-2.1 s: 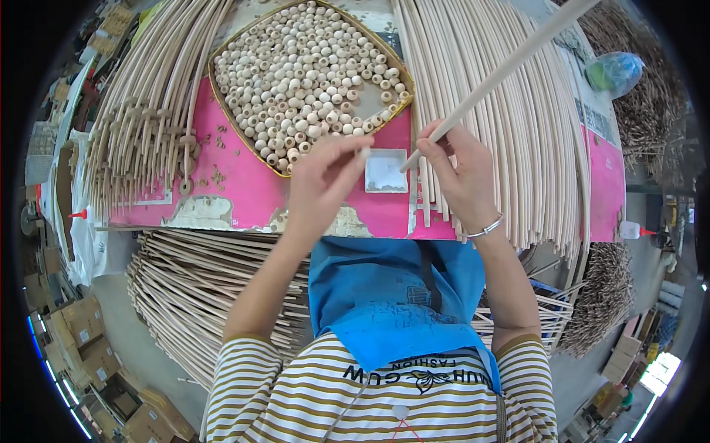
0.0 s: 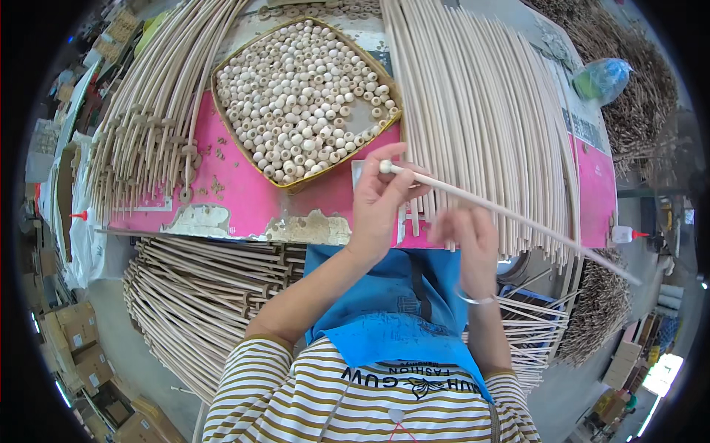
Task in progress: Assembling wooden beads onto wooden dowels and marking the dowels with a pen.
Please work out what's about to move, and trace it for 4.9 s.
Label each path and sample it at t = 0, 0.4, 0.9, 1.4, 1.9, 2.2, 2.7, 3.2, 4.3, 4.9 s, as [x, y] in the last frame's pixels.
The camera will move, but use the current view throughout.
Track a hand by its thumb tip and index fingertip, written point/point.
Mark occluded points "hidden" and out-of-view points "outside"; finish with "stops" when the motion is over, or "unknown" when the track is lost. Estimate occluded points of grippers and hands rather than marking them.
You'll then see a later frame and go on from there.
long wooden dowel: [510, 215] [481, 254] [523, 342] hidden hidden hidden hidden hidden hidden hidden
round wooden bead: [386, 167] [383, 133] hidden hidden hidden hidden hidden hidden hidden hidden
long wooden dowel: hidden hidden hidden hidden hidden [487, 122] [509, 101] [450, 81] [525, 159] [535, 203]
round wooden bead: hidden hidden hidden hidden hidden hidden [365, 137] [352, 195] [379, 188] [383, 184]
left hand: [407, 176]/[403, 149] [358, 115]/[376, 110] [488, 195]/[490, 171] [389, 187]/[398, 167] [325, 118]/[330, 103] [343, 115]/[345, 102] [354, 147]/[359, 134] [352, 201]/[354, 191] [378, 192]/[382, 181] [383, 190]/[385, 176]
right hand: [467, 213]/[460, 207] [506, 294]/[510, 290] [508, 345]/[503, 343] [540, 259]/[547, 250] [472, 155]/[479, 156] [479, 156]/[489, 152] [483, 148]/[479, 147] [379, 162]/[383, 159] [439, 172]/[436, 167] [457, 194]/[452, 188]

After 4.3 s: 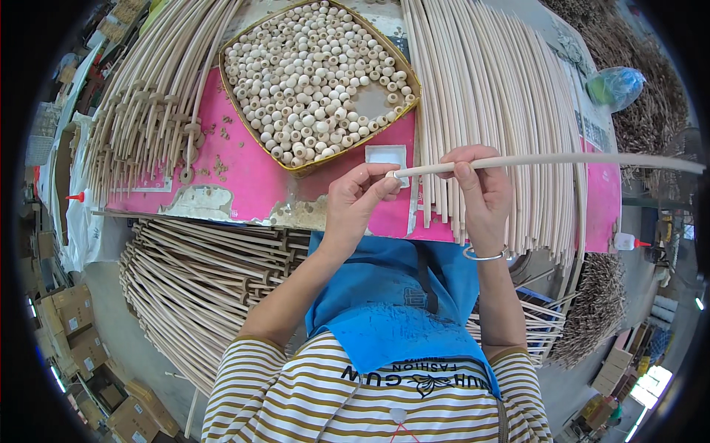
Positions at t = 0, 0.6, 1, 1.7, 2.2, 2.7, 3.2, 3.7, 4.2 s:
long wooden dowel: [546, 158] [551, 204] [550, 214] [475, 225] [546, 290] hidden hidden hidden hidden
round wooden bead: [393, 176] [398, 173] [413, 168] [373, 118] hidden hidden hidden hidden hidden
long wooden dowel: hidden hidden hidden hidden hidden hidden hidden [522, 106] [488, 73]
left hand: [391, 180]/[395, 169] [398, 178]/[401, 164] [420, 176]/[424, 161] [374, 106]/[379, 89] [502, 118]/[500, 85] [431, 170]/[440, 155] [379, 140]/[394, 128] [350, 92]/[340, 87] [368, 157]/[370, 144]
right hand: [459, 164]/[455, 159] [475, 188]/[470, 181] [490, 191]/[483, 185] [510, 285]/[515, 277] [515, 319]/[508, 312] [524, 332]/[528, 336] [511, 169]/[517, 171] [487, 155]/[484, 157] [405, 146]/[410, 144]

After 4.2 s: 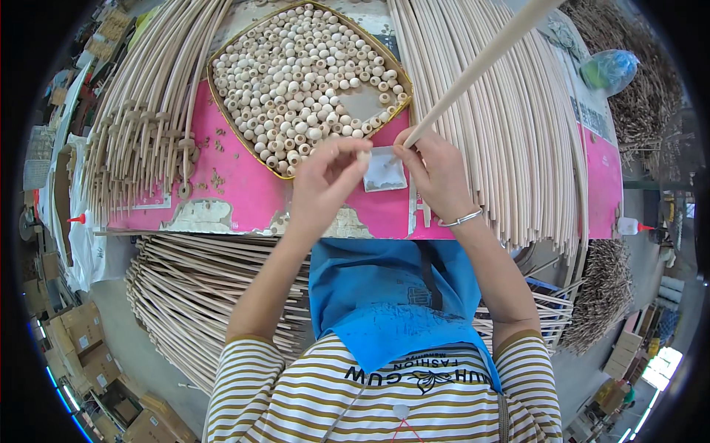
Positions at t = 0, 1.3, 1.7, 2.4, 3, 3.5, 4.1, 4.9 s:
long wooden dowel: [479, 66] [547, 156] [546, 196] [509, 221] [491, 252] [522, 336] hidden hidden
round wooden bead: [364, 156] [386, 170] [382, 170] [410, 137] [463, 83] hidden hidden hidden
left hand: [363, 161]/[364, 147] [384, 174]/[391, 163] [378, 172]/[387, 158] [426, 146]/[422, 124] [436, 58]/[446, 51] [478, 197]/[482, 189] [411, 186]/[423, 162] [473, 215]/[502, 198]
right hand: [399, 147]/[405, 145] [460, 158]/[453, 153] [459, 182]/[454, 179] [491, 234]/[487, 218] [493, 304]/[489, 296] [513, 339]/[510, 338] [513, 195]/[525, 186] [581, 207]/[572, 205]

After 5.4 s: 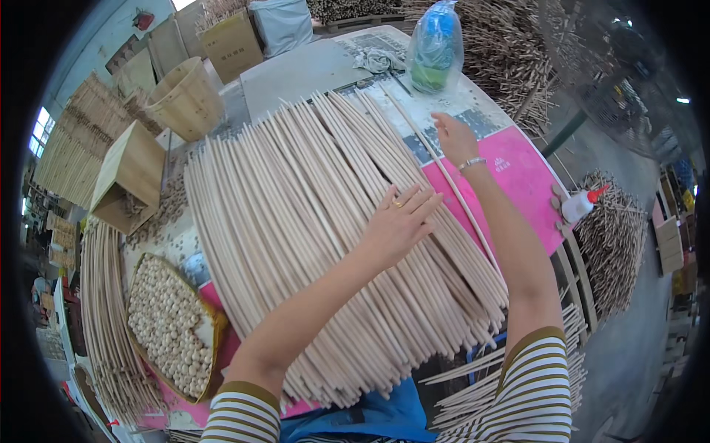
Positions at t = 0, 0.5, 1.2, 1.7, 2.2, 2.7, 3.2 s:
black pen: hidden hidden [513, 131] [517, 145] [502, 148] [487, 158] [485, 157]
left hand: [429, 231]/[436, 197] [435, 217]/[436, 194] unknown
right hand: [437, 129]/[431, 116] [405, 92]/[404, 89] [501, 123]/[498, 122] [503, 130]/[501, 126] [480, 141]/[475, 144] [460, 156]/[461, 157] [459, 156]/[462, 158]

